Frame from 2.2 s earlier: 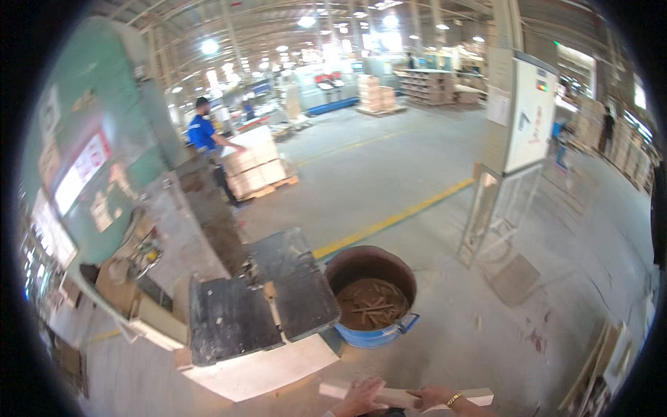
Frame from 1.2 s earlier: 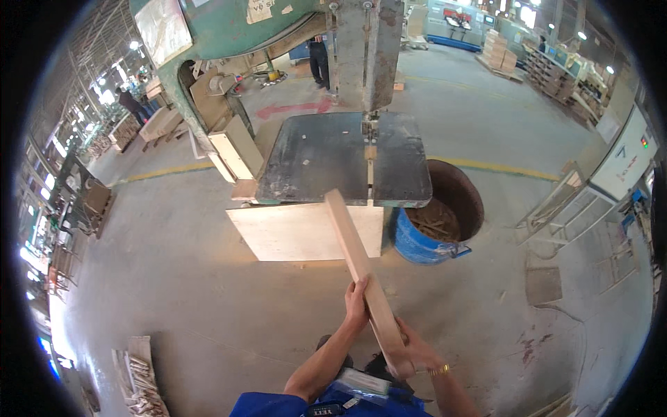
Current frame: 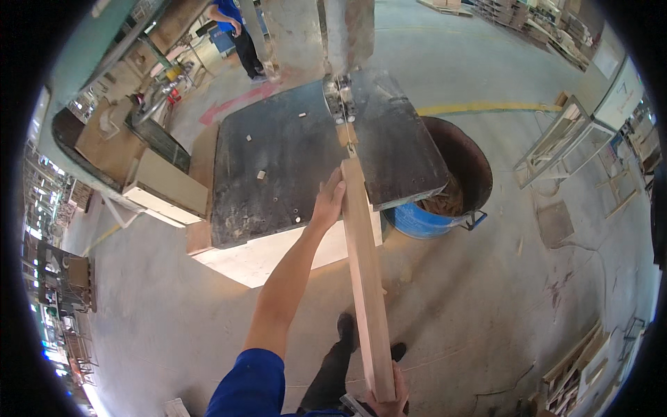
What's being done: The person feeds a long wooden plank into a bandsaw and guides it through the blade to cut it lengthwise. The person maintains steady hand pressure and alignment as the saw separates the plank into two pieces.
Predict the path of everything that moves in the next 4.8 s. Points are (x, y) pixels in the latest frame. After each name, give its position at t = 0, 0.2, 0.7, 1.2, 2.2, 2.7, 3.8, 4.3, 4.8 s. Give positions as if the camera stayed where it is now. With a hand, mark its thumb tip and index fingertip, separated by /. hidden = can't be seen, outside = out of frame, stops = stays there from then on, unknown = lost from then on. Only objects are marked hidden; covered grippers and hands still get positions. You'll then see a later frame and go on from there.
long wooden plank: (366, 273) (378, 264) (373, 247) (374, 247) (374, 244) stops
left hand: (343, 180)/(339, 167) (358, 177)/(352, 160) (349, 164)/(341, 153) (346, 160)/(339, 153) (346, 157)/(341, 151) stops
right hand: (367, 390)/(393, 363) (376, 384)/(401, 359) (383, 373)/(407, 344) (385, 369)/(409, 337) (387, 361)/(406, 332) (386, 361)/(406, 332) stops

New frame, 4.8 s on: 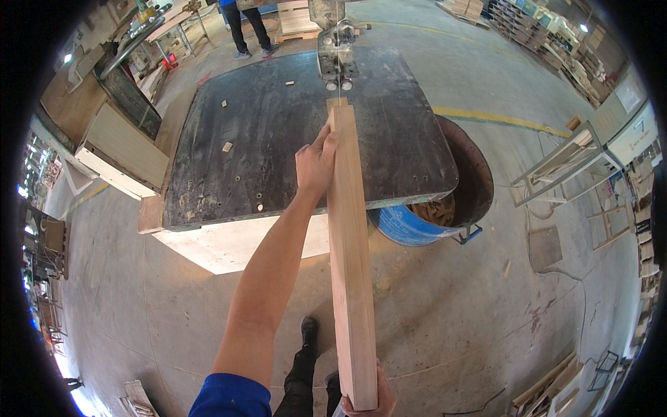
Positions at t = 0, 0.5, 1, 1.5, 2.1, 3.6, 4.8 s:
right hand: (344, 394)/(377, 364) (343, 393)/(376, 363) (339, 392)/(373, 363) (336, 391)/(370, 363) (335, 389)/(370, 362) (329, 388)/(366, 361) (330, 384)/(364, 358)

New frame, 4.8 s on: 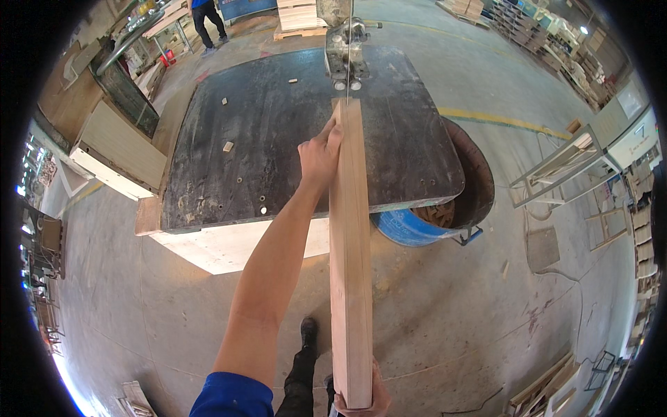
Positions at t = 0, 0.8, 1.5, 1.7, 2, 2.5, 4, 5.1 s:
long wooden plank: (350, 247) (350, 245) (348, 243) (348, 243) (348, 243) (349, 241) (345, 237) (344, 235)
right hand: (336, 389)/(369, 363) (332, 390)/(369, 360) (330, 389)/(368, 360) (332, 388)/(367, 360) (332, 388)/(365, 360) (330, 387)/(363, 357) (331, 377)/(353, 356) (329, 377)/(355, 352)

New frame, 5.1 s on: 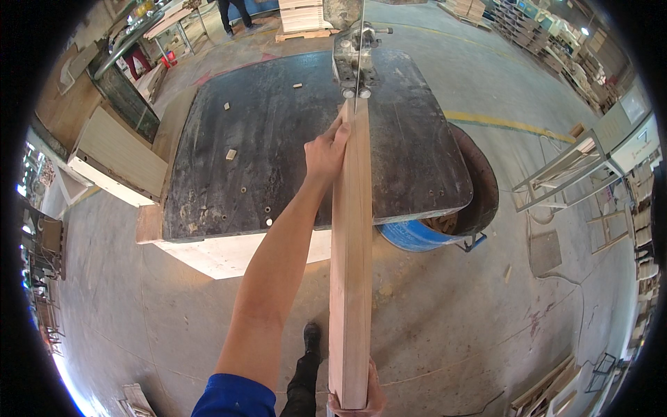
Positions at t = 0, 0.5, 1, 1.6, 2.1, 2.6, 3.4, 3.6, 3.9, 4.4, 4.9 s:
right hand: (335, 387)/(361, 363) (335, 387)/(363, 362) (339, 385)/(362, 366) (340, 384)/(366, 364) (338, 386)/(364, 362) (336, 386)/(363, 362) (338, 385)/(367, 358) (336, 385)/(367, 357) (336, 386)/(366, 356) (337, 384)/(369, 354) (335, 383)/(373, 351)

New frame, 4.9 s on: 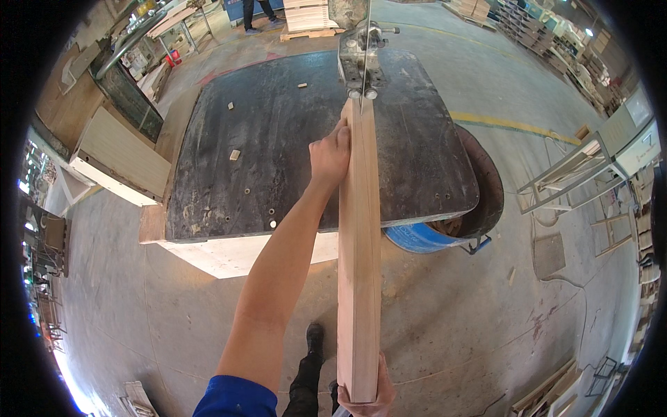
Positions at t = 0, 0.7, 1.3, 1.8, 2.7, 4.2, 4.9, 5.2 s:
long wooden plank: (360, 240) (361, 238) (359, 236) (359, 234) (356, 232) (354, 226) stops
right hand: (338, 386)/(376, 355) (338, 383)/(378, 351) (337, 381)/(377, 350) (336, 379)/(374, 347) (331, 376)/(373, 343) (325, 369)/(369, 334) stops

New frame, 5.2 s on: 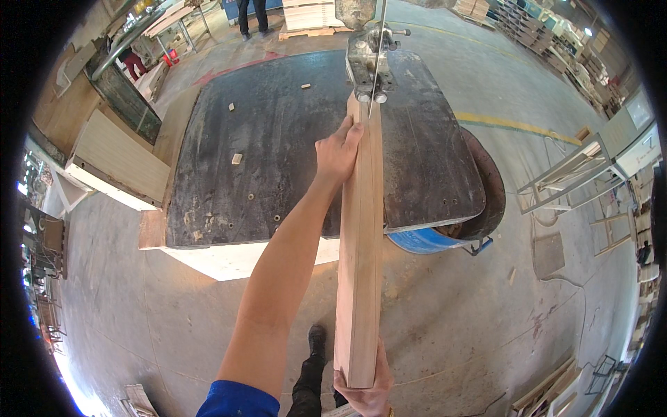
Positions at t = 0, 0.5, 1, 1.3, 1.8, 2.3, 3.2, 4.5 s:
long wooden plank: (362, 229) (361, 228) (362, 225) (361, 225) (362, 224) (362, 221) (363, 219) (363, 215)

